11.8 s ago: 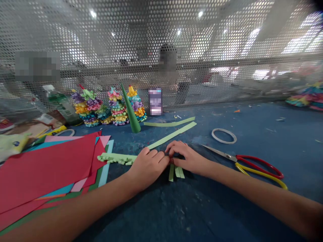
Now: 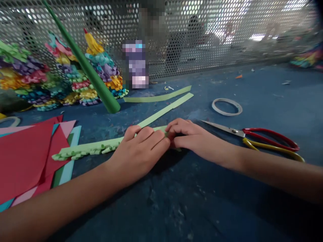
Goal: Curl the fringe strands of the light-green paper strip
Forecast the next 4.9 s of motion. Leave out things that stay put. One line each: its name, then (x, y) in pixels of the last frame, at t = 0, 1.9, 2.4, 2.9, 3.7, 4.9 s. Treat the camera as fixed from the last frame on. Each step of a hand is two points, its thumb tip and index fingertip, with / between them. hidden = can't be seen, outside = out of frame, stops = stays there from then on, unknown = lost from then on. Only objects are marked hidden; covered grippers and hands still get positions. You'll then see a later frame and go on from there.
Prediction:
left hand: (162, 147)/(163, 144) (166, 147)/(165, 147) (166, 145)/(164, 145) (165, 146)/(162, 146) (169, 151)/(163, 146) (167, 148)/(162, 146)

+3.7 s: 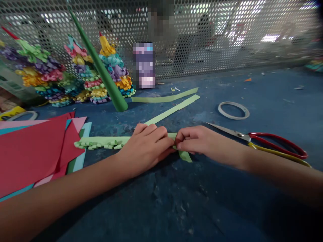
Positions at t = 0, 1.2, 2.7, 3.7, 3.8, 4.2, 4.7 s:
light-green fringed paper strip: (124, 142) (124, 140) (121, 143) (117, 144) (117, 143) (121, 140) (121, 140)
left hand: (173, 150)/(168, 145) (172, 147)/(166, 145) (170, 145)/(167, 142) (164, 140)/(160, 138) (163, 140)/(162, 134) (172, 152)/(168, 145) (169, 147)/(166, 146)
right hand: (179, 147)/(181, 151) (177, 146)/(177, 148) (175, 142)/(177, 148) (174, 139)/(169, 131) (173, 141)/(167, 130) (184, 135)/(179, 141) (178, 144)/(177, 146)

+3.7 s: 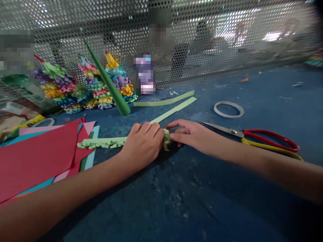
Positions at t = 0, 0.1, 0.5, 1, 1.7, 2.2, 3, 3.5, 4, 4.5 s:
left hand: (162, 138)/(159, 137) (161, 138)/(161, 133) (169, 149)/(166, 142) (167, 144)/(164, 143) (167, 144)/(163, 143) (166, 143)/(164, 142) (167, 143)/(163, 140) (168, 142)/(167, 141) (168, 143)/(166, 140) (170, 144)/(166, 140)
right hand: (170, 137)/(166, 131) (169, 139)/(165, 130) (180, 134)/(175, 139) (174, 142)/(173, 143) (176, 141)/(173, 142) (172, 141)/(171, 143) (172, 139)/(171, 140) stops

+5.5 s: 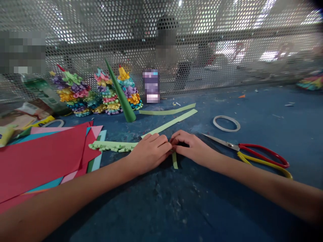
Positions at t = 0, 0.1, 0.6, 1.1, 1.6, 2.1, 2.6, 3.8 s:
left hand: (171, 151)/(167, 149) (171, 151)/(167, 149) (169, 150)/(165, 148) (169, 148)/(164, 147) (167, 145)/(163, 145) (163, 142)/(164, 141) (167, 148)/(167, 149) (168, 150)/(167, 150)
right hand: (175, 147)/(174, 150) (175, 147)/(174, 149) (174, 146)/(172, 148) (173, 145)/(173, 147) (179, 144)/(172, 146) (174, 151)/(168, 151) (175, 144)/(174, 142) (176, 150)/(175, 152)

